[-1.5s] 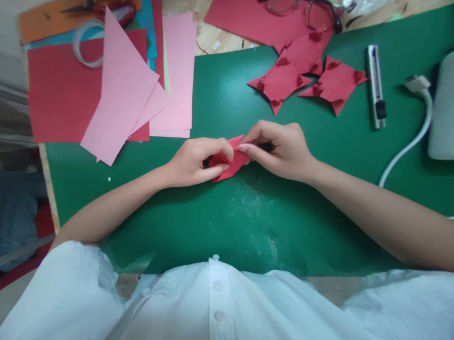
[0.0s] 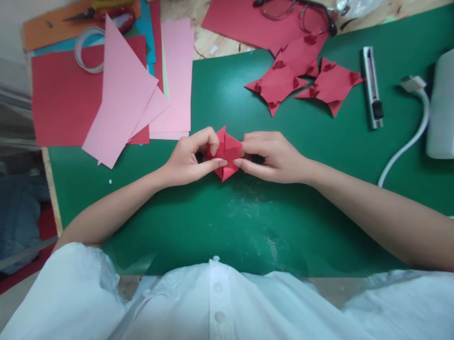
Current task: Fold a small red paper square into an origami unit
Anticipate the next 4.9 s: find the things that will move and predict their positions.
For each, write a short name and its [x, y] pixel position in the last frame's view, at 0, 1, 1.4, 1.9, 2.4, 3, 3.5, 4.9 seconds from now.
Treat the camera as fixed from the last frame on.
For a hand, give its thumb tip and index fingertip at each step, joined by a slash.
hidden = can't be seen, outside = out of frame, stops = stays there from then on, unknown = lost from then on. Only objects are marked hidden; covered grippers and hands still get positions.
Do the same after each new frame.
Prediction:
left hand: [234, 163]/[207, 157] [231, 160]/[220, 145] [230, 161]/[222, 148] [230, 159]/[221, 150] [227, 155]/[219, 148] [227, 156]/[220, 149] [227, 156]/[221, 153] [223, 158]/[223, 157]
right hand: [231, 162]/[238, 166] [228, 166]/[243, 169] [234, 149]/[238, 157] [228, 154]/[240, 153] [230, 156]/[236, 154] [231, 154]/[237, 154] [230, 155]/[236, 156] [230, 155]/[239, 159]

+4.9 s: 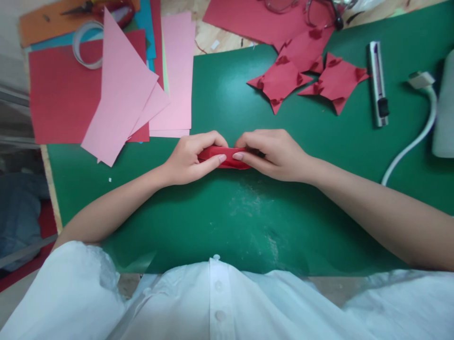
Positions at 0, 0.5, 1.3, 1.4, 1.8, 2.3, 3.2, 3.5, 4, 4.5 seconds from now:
right hand: [232, 153]/[240, 158] [235, 153]/[247, 159] [232, 159]/[233, 162] [232, 159]/[235, 163] [231, 164]/[253, 164] [233, 163]/[253, 162] [230, 161]/[248, 163] [231, 162]/[247, 164] stops

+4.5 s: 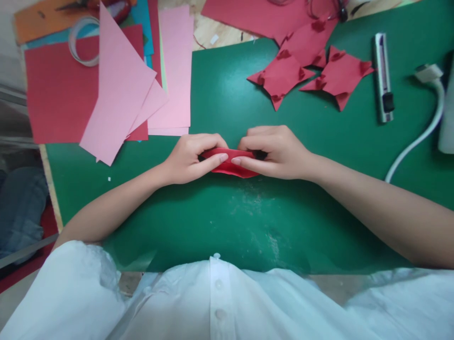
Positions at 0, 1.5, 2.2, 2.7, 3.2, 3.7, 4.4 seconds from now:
right hand: [231, 160]/[244, 162] [231, 160]/[243, 163] [231, 160]/[251, 164] [233, 165]/[258, 164] [232, 164]/[258, 163] stops

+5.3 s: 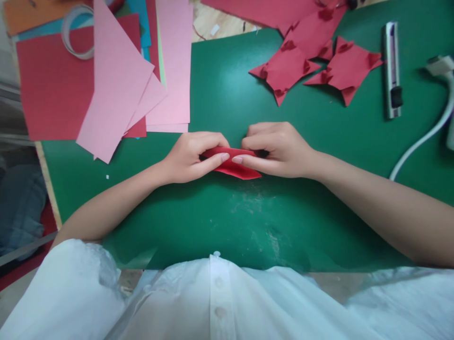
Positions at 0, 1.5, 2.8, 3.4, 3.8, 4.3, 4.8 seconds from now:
partly folded red origami paper: [231, 161] [231, 162] [244, 154] [236, 146] stops
left hand: [229, 154]/[225, 157] [229, 154]/[226, 157] [232, 155]/[225, 157] [225, 139]/[211, 147] stops
right hand: [231, 160]/[255, 162] [231, 160]/[255, 161] [238, 149]/[264, 151] [247, 132]/[257, 146] [241, 146]/[281, 149] [242, 150]/[281, 149] [241, 144]/[276, 150]

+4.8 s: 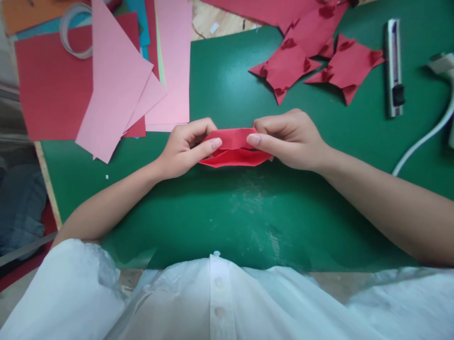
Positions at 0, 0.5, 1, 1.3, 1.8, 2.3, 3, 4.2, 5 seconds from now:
partly folded red origami paper: [235, 147] [235, 150] [233, 154] [233, 154] [232, 158] [233, 156] [238, 156] [239, 161] [233, 162]
left hand: [226, 140]/[209, 149] [228, 143]/[210, 151] [231, 148]/[213, 156] [230, 149]/[214, 157] [230, 152]/[217, 157] [230, 150]/[220, 156] [229, 145]/[223, 156] [231, 166]/[230, 148] [226, 157]/[230, 149]
right hand: [241, 143]/[276, 149] [240, 144]/[275, 149] [236, 151]/[270, 151] [235, 153]/[269, 152] [234, 152]/[262, 154] [238, 146]/[265, 153] [244, 142]/[273, 155] [236, 148]/[237, 151] [235, 151]/[241, 157]

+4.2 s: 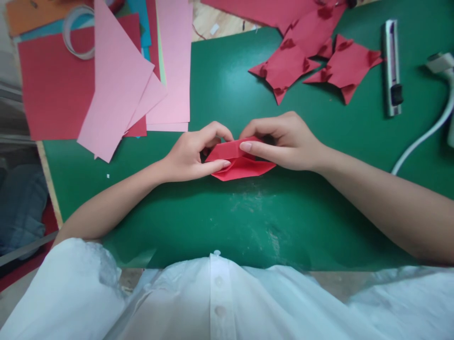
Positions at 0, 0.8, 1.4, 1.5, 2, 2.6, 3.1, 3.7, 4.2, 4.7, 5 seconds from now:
partly folded red origami paper: [239, 160] [233, 161] [236, 161] [238, 160] [238, 161] [230, 166] [228, 168] [230, 169] [232, 171] stops
left hand: [231, 165]/[230, 147] [226, 156]/[230, 148] [231, 159]/[236, 139] [231, 159]/[236, 139] [224, 155]/[238, 139] [216, 148]/[238, 144] [217, 149]/[233, 149] [217, 151]/[233, 149] [226, 155]/[232, 152] stops
right hand: [236, 146]/[237, 150] [235, 149]/[241, 156] [238, 146]/[248, 156] [239, 144]/[250, 155] [242, 141]/[249, 154] [234, 152]/[237, 157] [234, 156]/[243, 161] [235, 155]/[243, 161] [234, 156]/[242, 162] [235, 155]/[240, 161] [236, 152]/[240, 160]

